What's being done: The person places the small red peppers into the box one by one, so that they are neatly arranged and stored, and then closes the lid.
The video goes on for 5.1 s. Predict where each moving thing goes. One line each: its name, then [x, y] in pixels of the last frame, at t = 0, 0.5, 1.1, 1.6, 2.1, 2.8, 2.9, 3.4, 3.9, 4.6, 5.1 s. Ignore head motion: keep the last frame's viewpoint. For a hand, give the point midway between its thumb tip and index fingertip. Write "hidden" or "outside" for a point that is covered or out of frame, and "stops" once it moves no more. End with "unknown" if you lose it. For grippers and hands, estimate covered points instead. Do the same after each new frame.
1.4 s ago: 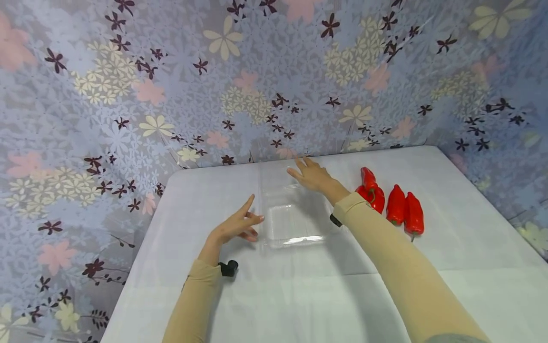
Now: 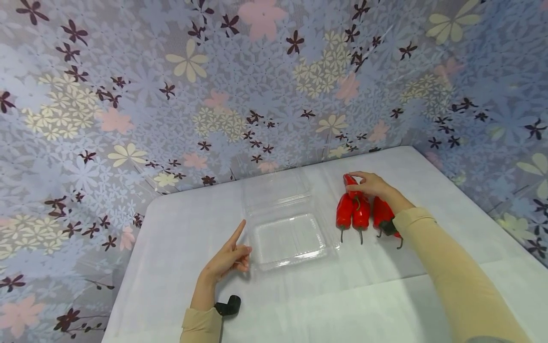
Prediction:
red pepper: [351, 186] [348, 186] [346, 187] [346, 183] [325, 159] [277, 216] [276, 226] [275, 249] [275, 254] [268, 259] [268, 259]
right hand: [355, 181] [351, 185] [349, 185] [351, 180] [332, 156] [287, 214] [286, 225] [288, 249] [289, 253] [314, 164] [339, 188]

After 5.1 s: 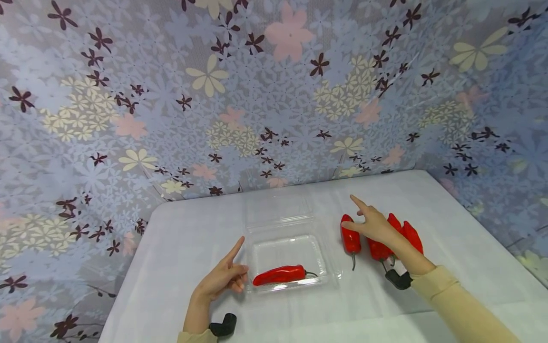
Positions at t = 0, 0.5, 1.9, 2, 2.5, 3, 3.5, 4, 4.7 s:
red pepper: [350, 234] [353, 237] [310, 202] [303, 207] [280, 245] [279, 268] [276, 268] [276, 270] [280, 267]
right hand: [352, 209] [351, 232] [314, 195] [307, 200] [282, 240] [281, 264] [279, 266] [280, 267] [293, 218]

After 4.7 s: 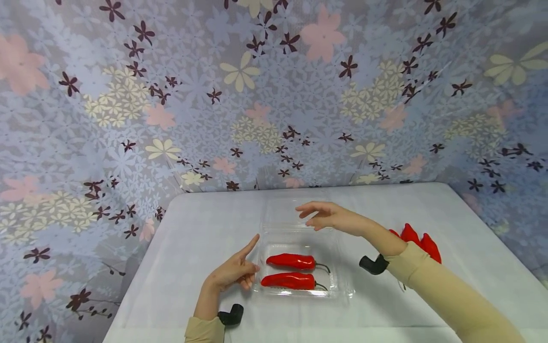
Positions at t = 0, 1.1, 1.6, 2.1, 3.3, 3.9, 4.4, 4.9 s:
red pepper: [432, 250] [432, 250] [432, 258] [438, 250] [356, 181] [302, 215] [288, 252] [289, 260]
right hand: [310, 215] [435, 244] [431, 251] [438, 243] [360, 180] [307, 214] [295, 252] [297, 261]

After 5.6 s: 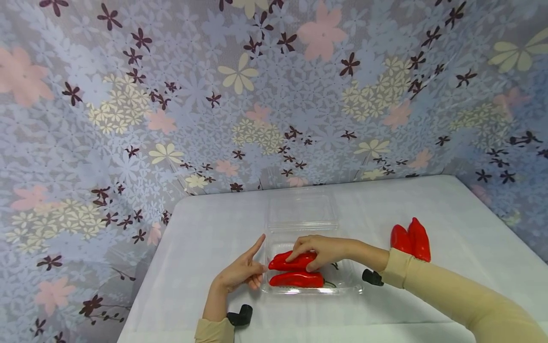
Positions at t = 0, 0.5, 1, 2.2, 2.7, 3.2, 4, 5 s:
red pepper: [419, 239] [419, 239] [419, 239] [419, 239] [419, 239] [419, 242] [419, 244] [408, 203]
right hand: [303, 265] [305, 260] [314, 232] [435, 221] [437, 241] [423, 247] [420, 239] [415, 195]

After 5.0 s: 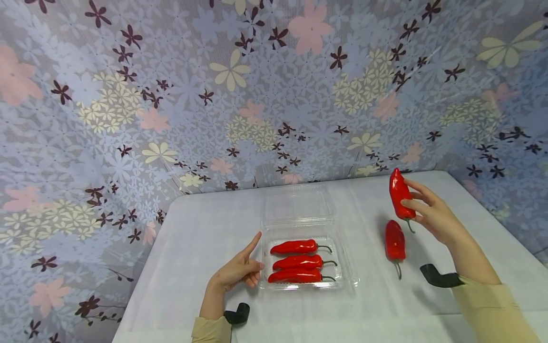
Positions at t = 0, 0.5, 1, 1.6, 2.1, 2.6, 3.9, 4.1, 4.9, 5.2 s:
red pepper: [401, 195] [348, 188] [302, 221] [292, 253] [294, 261] [294, 260] [296, 268] stops
right hand: [407, 188] [353, 183] [308, 215] [301, 250] [302, 257] [301, 253] [381, 178] [395, 185] [401, 235] [397, 236]

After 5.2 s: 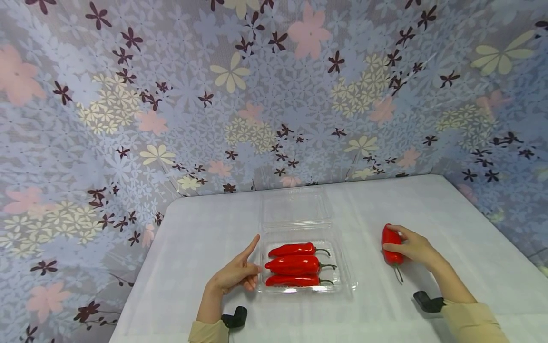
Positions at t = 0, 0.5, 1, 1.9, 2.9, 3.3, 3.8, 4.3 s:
red pepper: [392, 245] [388, 219] [339, 210] [293, 246] stops
left hand: [267, 252] [267, 252] [267, 252] [268, 252] [259, 226] [268, 232] stops
right hand: [392, 235] [388, 211] [339, 203] [297, 247] [343, 209] [342, 224] [341, 221] [341, 219]

